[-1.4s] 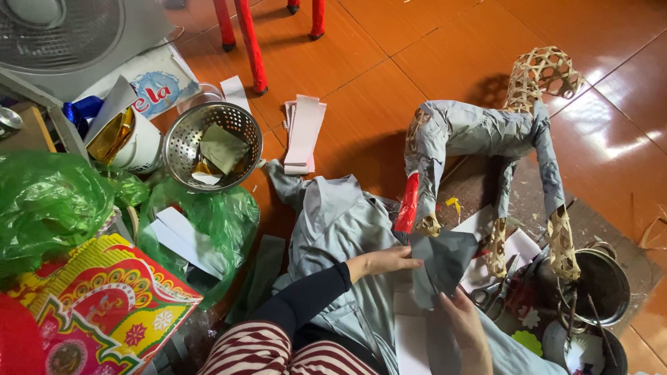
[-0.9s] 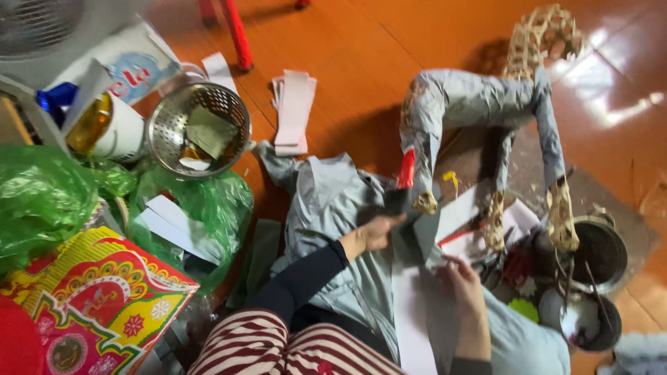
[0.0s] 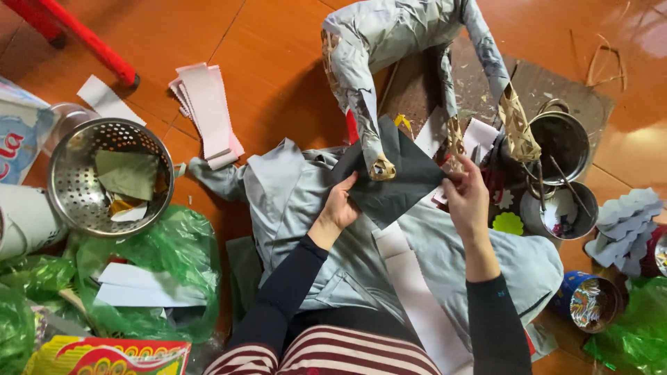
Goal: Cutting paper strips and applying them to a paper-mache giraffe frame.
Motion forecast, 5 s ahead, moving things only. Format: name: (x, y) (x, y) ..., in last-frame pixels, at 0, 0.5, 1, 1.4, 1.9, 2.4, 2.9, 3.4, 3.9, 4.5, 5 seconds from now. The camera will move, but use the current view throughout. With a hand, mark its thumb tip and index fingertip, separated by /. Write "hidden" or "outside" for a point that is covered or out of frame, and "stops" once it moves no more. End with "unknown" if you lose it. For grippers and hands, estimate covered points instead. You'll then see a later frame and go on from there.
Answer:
paper-mache giraffe frame: (406, 31) (406, 31) (405, 35) (400, 41) (398, 41) (402, 28) (400, 33) (391, 38) (406, 35) (409, 37) (447, 53)
black paper sheet: (396, 179) (371, 164) (370, 158) (385, 166) (397, 168) (389, 161) (376, 162) (373, 158) (369, 164) (353, 143) (368, 179)
long white and red paper strip: (419, 300) (419, 300) (419, 300) (419, 300) (419, 300) (419, 300) (419, 300) (419, 300) (408, 294) (565, 290) (553, 258)
left hand: (355, 171)/(374, 171) (354, 166)/(388, 162) (378, 168)/(388, 160) (382, 143)/(378, 137) (390, 144)/(374, 126) (386, 144)/(374, 134) (371, 131)/(374, 128) (377, 127)/(370, 120) (381, 137)/(375, 137) (363, 116)/(368, 123) (377, 154)/(376, 166)
right hand: (445, 180)/(451, 158) (395, 167)/(397, 160) (386, 144)/(400, 147) (379, 142)/(392, 145) (446, 149)/(436, 151) (394, 151)/(396, 139) (366, 124)/(389, 96) (382, 103)/(405, 74) (407, 290)/(416, 252) (602, 205)/(601, 206) (528, 139)/(526, 145)

